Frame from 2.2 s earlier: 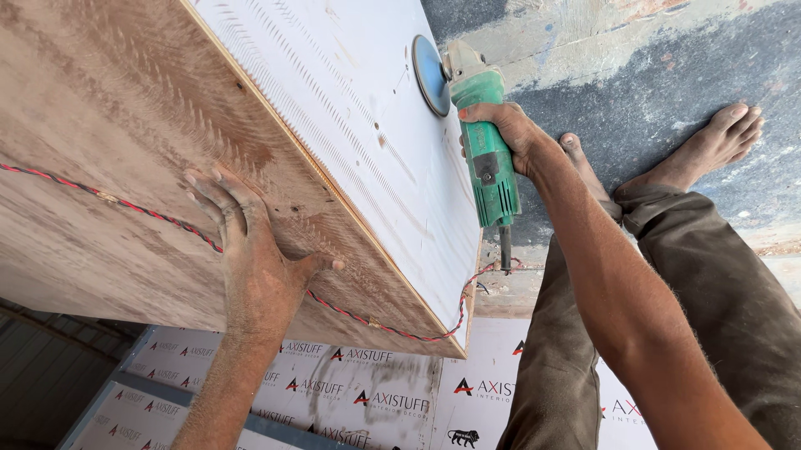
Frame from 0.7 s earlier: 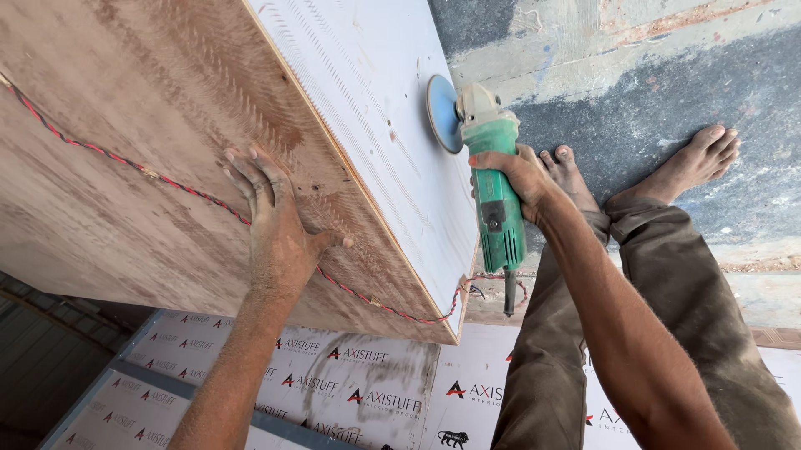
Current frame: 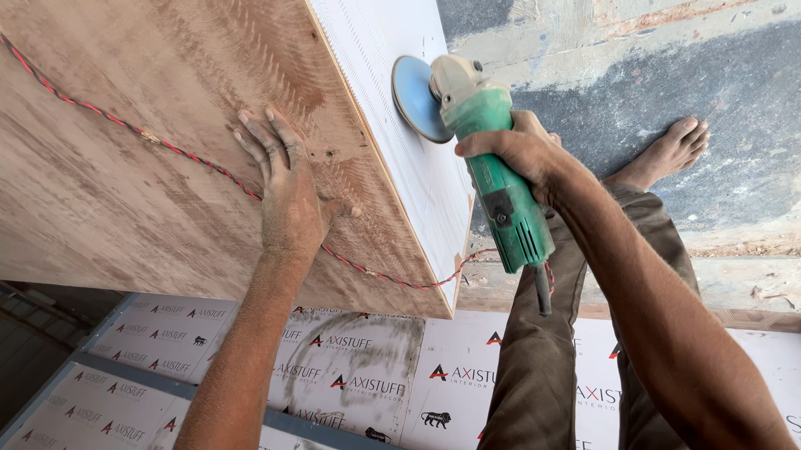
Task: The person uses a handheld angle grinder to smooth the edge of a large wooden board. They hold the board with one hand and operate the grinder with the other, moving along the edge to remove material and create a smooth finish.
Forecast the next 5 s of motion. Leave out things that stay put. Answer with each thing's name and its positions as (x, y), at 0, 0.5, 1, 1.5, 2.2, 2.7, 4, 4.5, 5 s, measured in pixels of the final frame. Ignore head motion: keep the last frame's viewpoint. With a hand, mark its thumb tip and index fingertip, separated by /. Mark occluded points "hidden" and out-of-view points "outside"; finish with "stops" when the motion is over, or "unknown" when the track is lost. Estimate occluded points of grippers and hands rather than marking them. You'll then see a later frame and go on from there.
green angle grinder: (491, 160) (523, 219) (468, 8) (483, 147) (506, 194) (484, 207) (507, 272) (500, 143) outside
left hand: (365, 212)/(266, 113) (316, 124)/(246, 87) (243, 28)/(211, 20) (247, 33)/(212, 25) (224, 27)/(171, 13) (223, 37)/(174, 27) (229, 42)/(200, 34) (232, 28)/(211, 24) (233, 16)/(208, 16)
right hand: (468, 155)/(475, 144) (505, 206)/(507, 197) outside (458, 133)/(474, 125) (484, 187)/(498, 172) (459, 203)/(471, 186) (484, 268)/(502, 251) (486, 126)/(485, 129) outside

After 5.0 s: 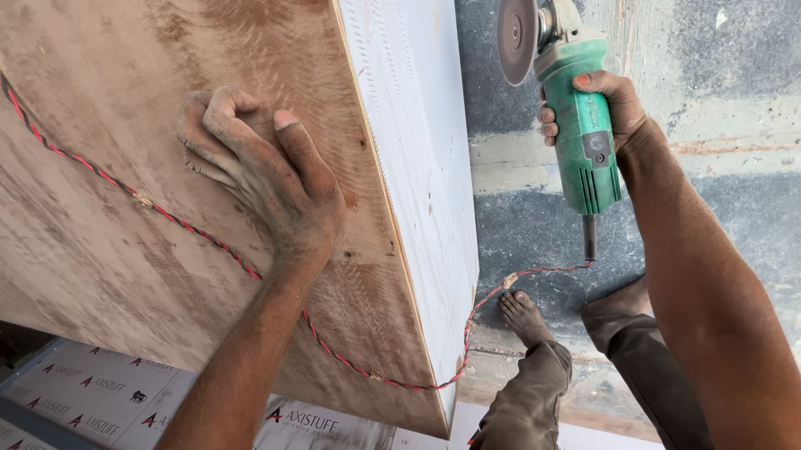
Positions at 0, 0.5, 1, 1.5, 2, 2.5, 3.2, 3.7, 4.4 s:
green angle grinder: (578, 103) (553, 75) (542, 86) (548, 171) (545, 268) (537, 157) (540, 191) (542, 271) (566, 2)
left hand: (281, 109)/(252, 104) (274, 123)/(253, 114) (279, 129)/(254, 111) (284, 138)/(255, 111) (287, 143)/(251, 109) (277, 143)/(243, 101) (279, 142)/(247, 110) (296, 126)/(272, 108) (284, 115)/(259, 104)
right hand: (576, 82)/(542, 90) (535, 33)/(518, 56) (528, 70)/(510, 78) (533, 161)/(521, 165) (533, 256)/(525, 252) (528, 155)/(513, 146) (526, 180)/(514, 179) (528, 258)/(520, 257) outside

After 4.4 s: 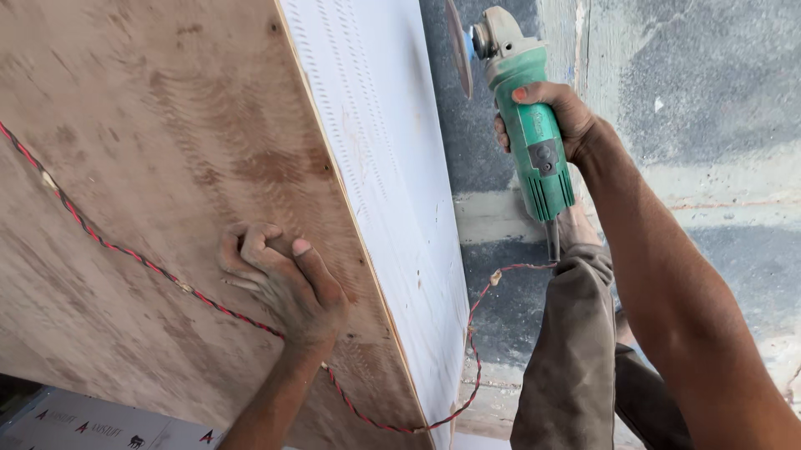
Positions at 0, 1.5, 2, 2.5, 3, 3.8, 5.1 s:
green angle grinder: (528, 112) (540, 344) (483, 110) (520, 218) (536, 373) (484, 67) (492, 69)
right hand: (519, 97)/(498, 104) (517, 336)/(514, 312) (458, 100)/(458, 104) (493, 212)/(490, 200) (510, 366)/(512, 348) (443, 36)/(452, 48) (452, 24)/(460, 42)

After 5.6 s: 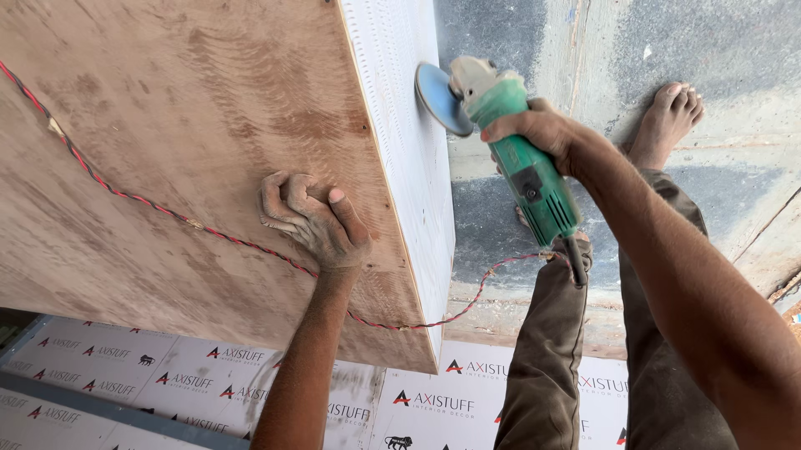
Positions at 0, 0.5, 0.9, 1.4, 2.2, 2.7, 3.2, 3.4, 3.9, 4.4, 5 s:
green angle grinder: (516, 148) (515, 276) (514, 57) (510, 68) (512, 200) (511, 32) (506, 198) (508, 246) (505, 126) (500, 53) (500, 261)
right hand: (487, 141)/(498, 129) (494, 262)/(495, 259) (491, 35)/(495, 29) (484, 63)/(493, 54) (496, 187)/(496, 188) (472, 13)/(476, 5) (489, 187)/(505, 176) (488, 236)/(494, 229) (493, 113)/(491, 115) (479, 22)/(478, 25) (484, 249)/(485, 247)

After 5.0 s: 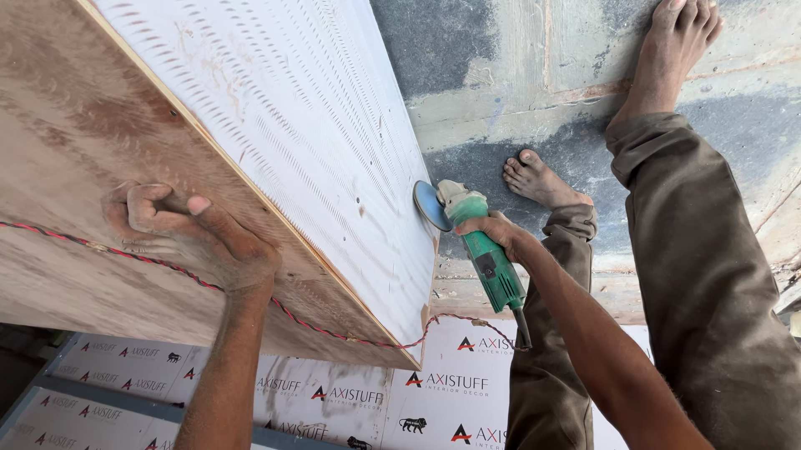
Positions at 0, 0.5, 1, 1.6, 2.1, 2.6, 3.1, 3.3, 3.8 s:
green angle grinder: (482, 244) (467, 119) (475, 148) (484, 179) (500, 214) outside outside (459, 35) (479, 167)
right hand: (460, 233)/(466, 228) (447, 104)/(448, 110) unknown

